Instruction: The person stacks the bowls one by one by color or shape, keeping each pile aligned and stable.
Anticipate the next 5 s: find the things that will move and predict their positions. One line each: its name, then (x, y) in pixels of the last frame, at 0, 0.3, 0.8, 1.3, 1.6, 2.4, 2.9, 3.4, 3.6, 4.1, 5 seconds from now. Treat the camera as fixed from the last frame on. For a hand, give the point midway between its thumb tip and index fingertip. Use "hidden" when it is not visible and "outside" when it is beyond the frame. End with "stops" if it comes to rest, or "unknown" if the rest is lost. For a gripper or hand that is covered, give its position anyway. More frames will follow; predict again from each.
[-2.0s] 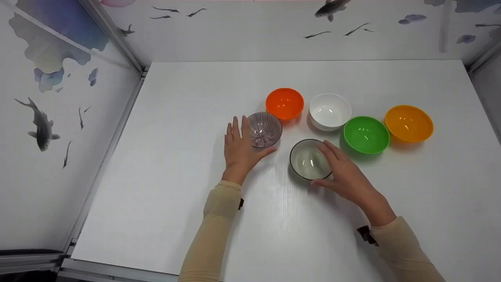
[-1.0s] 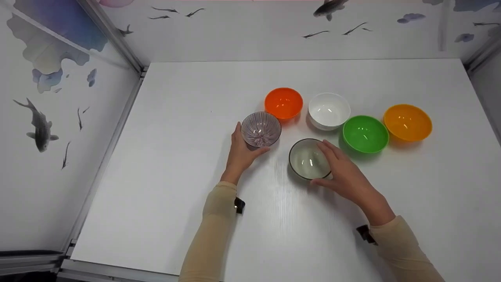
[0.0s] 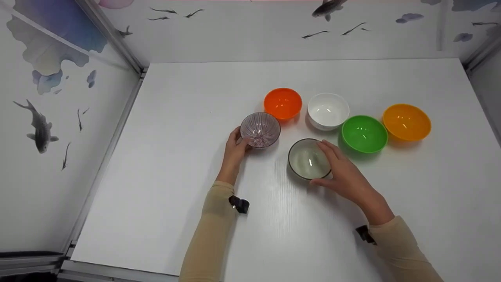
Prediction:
purple striped bowl: (260, 130) (260, 130) (260, 130) (260, 130) (260, 131) (263, 137) (269, 136) (277, 137) (282, 139) (291, 144) (304, 152)
left hand: (249, 132) (249, 132) (249, 133) (249, 134) (249, 135) (250, 139) (255, 138) (264, 137) (267, 139) (277, 141) (289, 148)

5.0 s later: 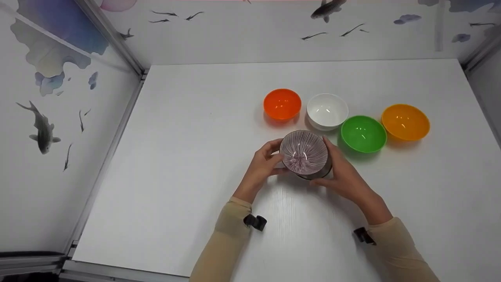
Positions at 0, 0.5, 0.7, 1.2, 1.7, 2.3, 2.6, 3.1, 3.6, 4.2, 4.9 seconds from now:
left hand: (289, 148) (290, 149) (291, 149) (300, 157) (300, 159) stops

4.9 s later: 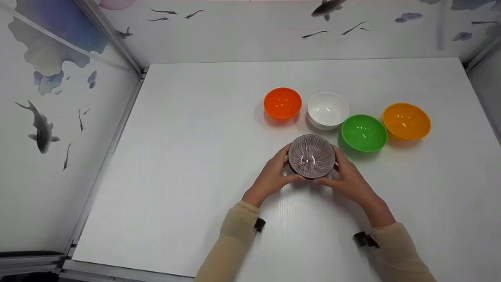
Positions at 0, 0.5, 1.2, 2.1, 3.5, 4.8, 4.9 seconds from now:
left hand: (302, 160) (301, 161) (302, 160) (301, 161) (287, 153) (276, 129) (276, 127)

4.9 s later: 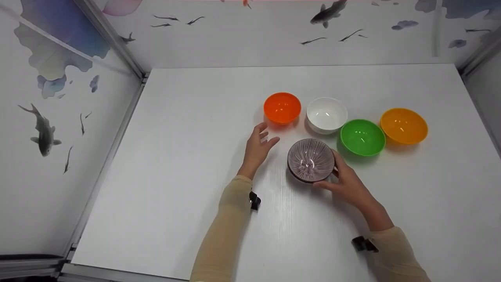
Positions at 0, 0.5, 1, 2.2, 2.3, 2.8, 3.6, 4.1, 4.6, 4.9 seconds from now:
left hand: (276, 131) (275, 127) (276, 122) (274, 117) stops

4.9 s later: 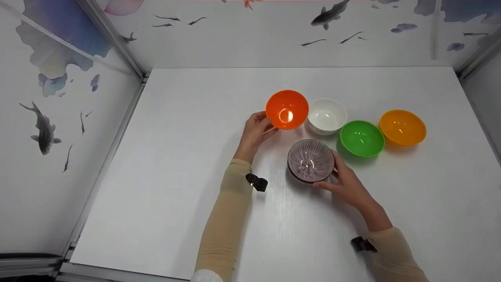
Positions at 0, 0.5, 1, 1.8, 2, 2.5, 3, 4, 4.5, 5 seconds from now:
red-orange plastic bowl: (287, 110) (291, 112) (297, 118) (308, 133) (310, 138) (315, 148) (316, 155) (312, 157) stops
left hand: (276, 117) (278, 119) (282, 121) (290, 131) (293, 134) (299, 140) (302, 144) (298, 145) (298, 145) (305, 149)

